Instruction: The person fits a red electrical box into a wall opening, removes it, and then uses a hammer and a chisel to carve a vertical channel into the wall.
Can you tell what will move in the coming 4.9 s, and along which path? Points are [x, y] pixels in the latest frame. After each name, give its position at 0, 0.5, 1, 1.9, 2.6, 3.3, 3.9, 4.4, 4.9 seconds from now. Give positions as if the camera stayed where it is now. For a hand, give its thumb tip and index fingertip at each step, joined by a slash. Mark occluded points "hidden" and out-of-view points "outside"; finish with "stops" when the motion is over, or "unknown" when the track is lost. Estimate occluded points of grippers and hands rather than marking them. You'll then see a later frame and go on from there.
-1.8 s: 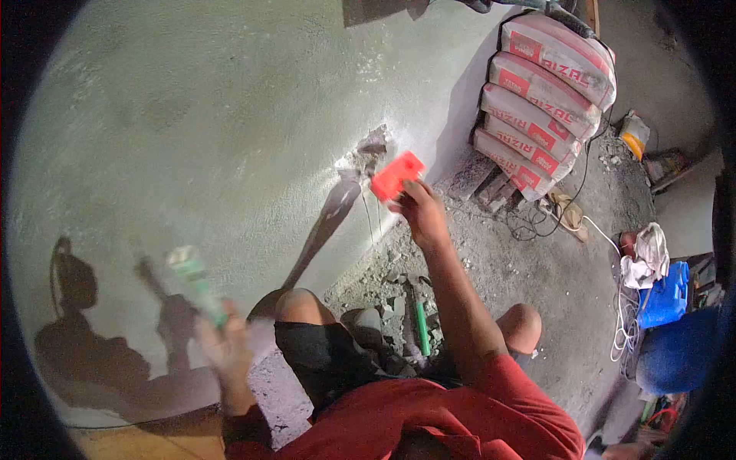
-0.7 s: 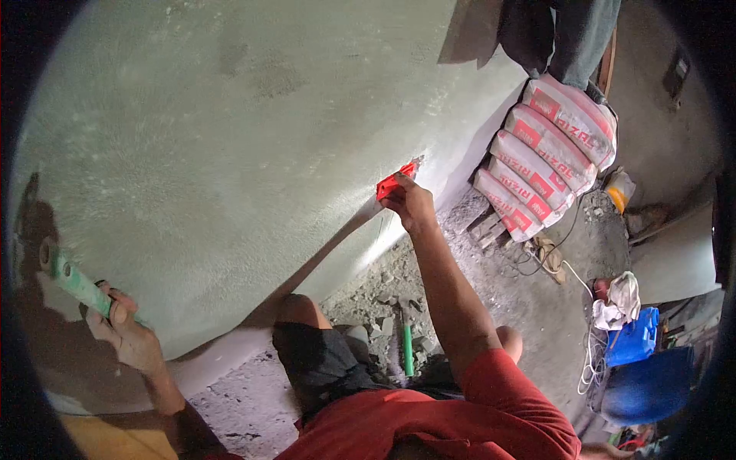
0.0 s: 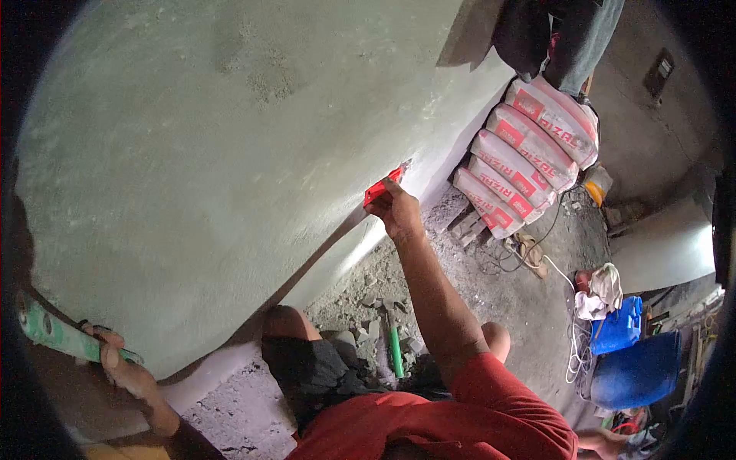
red electrical box: [383, 187] [382, 188] [381, 188] [411, 190] [419, 192] [423, 202] [448, 333] stops
green-handled nail chisel: [71, 340] [68, 342] [74, 337] [67, 317] [63, 322] [53, 314] [379, 281] [395, 248] [397, 244]
green-handled claw hammer: [393, 338] [393, 338] [393, 338] [393, 338] [393, 338] [393, 338] [393, 338] [394, 326] [465, 285]
left hand: [110, 346]/[110, 329] [98, 344]/[94, 320] [112, 352]/[105, 332] [107, 319]/[100, 318] [102, 310]/[77, 312] [100, 314]/[70, 321] [383, 300]/[371, 298] [397, 263]/[386, 274] [399, 254]/[383, 265]
right hand: [388, 176]/[379, 181] [389, 177]/[379, 180] [386, 174]/[376, 191] [395, 182]/[385, 193] [397, 184]/[388, 193] [416, 201]/[403, 213] [422, 319]/[426, 329] [384, 333]/[387, 336] [449, 299]/[446, 296]

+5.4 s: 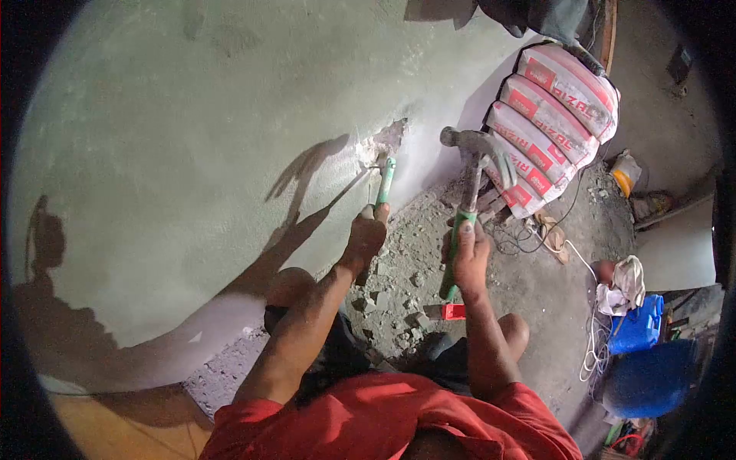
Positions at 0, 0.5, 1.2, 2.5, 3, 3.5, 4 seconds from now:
green-handled claw hammer: [467, 209] [455, 196] [427, 201] [463, 182] [412, 199] [423, 218] [456, 185]
right hand: [458, 222]/[450, 224] [451, 211]/[443, 217] [422, 208]/[429, 216] [476, 199]/[460, 214] [412, 208]/[415, 212] [418, 222]/[424, 233] [467, 201]/[456, 214]

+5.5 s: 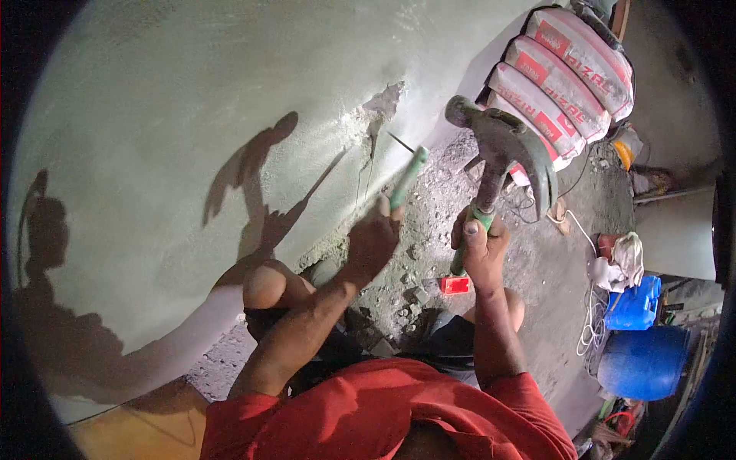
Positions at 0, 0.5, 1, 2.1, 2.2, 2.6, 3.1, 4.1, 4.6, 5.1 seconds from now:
green-handled nail chisel: [401, 190] [370, 177] [369, 174] [373, 165] [374, 164] [387, 176] [377, 170] [374, 172] stops
green-handled claw hammer: [485, 202] [516, 200] [510, 185] [500, 179] [501, 179] [459, 170] [476, 194] [502, 154] [483, 176] [447, 166]
left hand: [400, 206]/[384, 204] [378, 190]/[369, 197] [371, 185]/[372, 198] [377, 175]/[374, 189] [378, 174]/[376, 187] [389, 192]/[377, 197] [379, 182]/[371, 193] [381, 179]/[376, 192] [377, 179]/[381, 195] [375, 178]/[380, 195]
right hand: [467, 219]/[460, 220] [494, 224]/[480, 215] [491, 195]/[477, 199] [490, 194]/[474, 196] [485, 196]/[469, 193] [447, 180]/[442, 186] [447, 204]/[445, 206] [492, 168]/[477, 177] [480, 192]/[460, 201] [436, 175]/[434, 186]

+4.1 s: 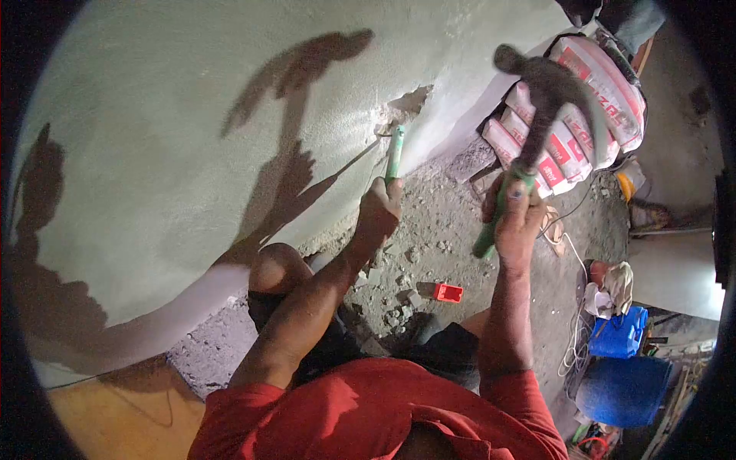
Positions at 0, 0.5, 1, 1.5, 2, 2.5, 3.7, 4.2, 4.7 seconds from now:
green-handled nail chisel: [392, 169] [390, 171] [388, 170] [387, 178] [431, 218] [399, 174] [410, 217] [387, 185] [384, 181]
green-handled claw hammer: [524, 167] [505, 184] [467, 171] [439, 214] [494, 251] [481, 230] [474, 223] [486, 231] [491, 230]
left hand: [398, 176]/[390, 189] [395, 176]/[396, 192] [393, 174]/[396, 192] [396, 185]/[388, 189] [425, 228]/[415, 226] [401, 185]/[384, 194] [393, 231]/[385, 234] [390, 196]/[375, 202] [387, 197]/[375, 201]
right hand: [514, 177]/[498, 185] [503, 199]/[478, 205] [456, 179]/[451, 190] [432, 216]/[430, 230] [493, 251]/[477, 266] [478, 234]/[469, 244] [472, 222]/[459, 234] [483, 235]/[462, 242] [470, 240]/[459, 232]

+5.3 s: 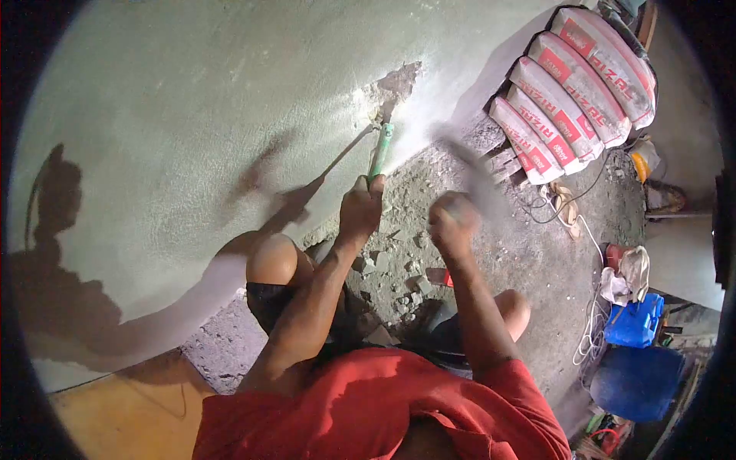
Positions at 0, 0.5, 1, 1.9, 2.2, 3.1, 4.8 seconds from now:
green-handled nail chisel: [377, 163] [377, 163] [431, 147] [382, 164] [378, 160] [376, 175] [374, 234]
green-handled claw hammer: [463, 195] [479, 210] [506, 186] [509, 188] [507, 188] [440, 225] [458, 222]
left hand: [378, 174]/[372, 184] [381, 173]/[374, 182] [441, 143]/[441, 167] [385, 173]/[380, 184] [384, 169]/[378, 180] [376, 184]/[370, 190] [380, 232]/[369, 217]
right hand: [425, 203]/[437, 203] [440, 195]/[436, 197] [502, 186]/[490, 202] [508, 212]/[477, 198] [498, 207]/[477, 198] [432, 222]/[438, 232] [455, 212]/[450, 224]

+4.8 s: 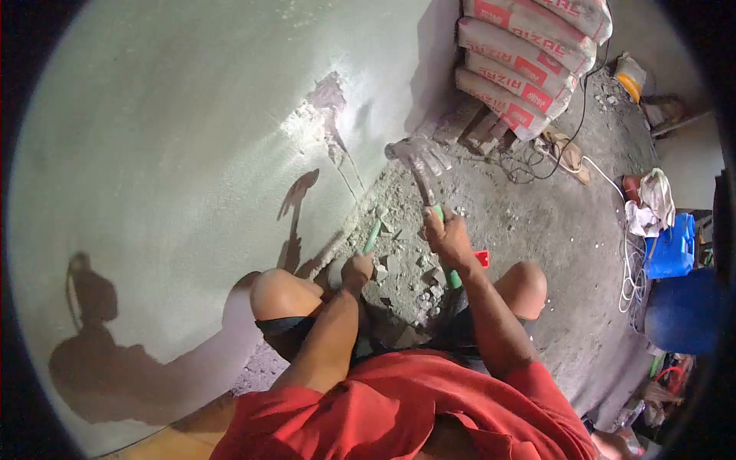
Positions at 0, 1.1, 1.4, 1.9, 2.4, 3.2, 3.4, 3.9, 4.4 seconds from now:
green-handled nail chisel: [370, 242] [333, 163] [335, 159] [336, 163] [356, 191] [340, 188] [344, 183] [338, 168] [338, 166]
green-handled claw hammer: [434, 209] [400, 166] [396, 170] [391, 167] [430, 190] [385, 182] [407, 154] [413, 176] [420, 135]
left hand: [375, 239]/[360, 228] [338, 175]/[333, 188] [344, 169]/[337, 180] [342, 168]/[337, 181] [358, 202]/[349, 211] [342, 196]/[337, 206] [347, 202]/[338, 210] [340, 179]/[333, 190] [338, 186]/[331, 193]
right hand: [424, 201]/[429, 214] [390, 174]/[396, 176] [384, 173]/[394, 177] [381, 168]/[395, 181] [426, 190]/[425, 207] [373, 184]/[390, 180] [393, 161]/[402, 173] [396, 179]/[398, 189] [405, 143]/[405, 160]

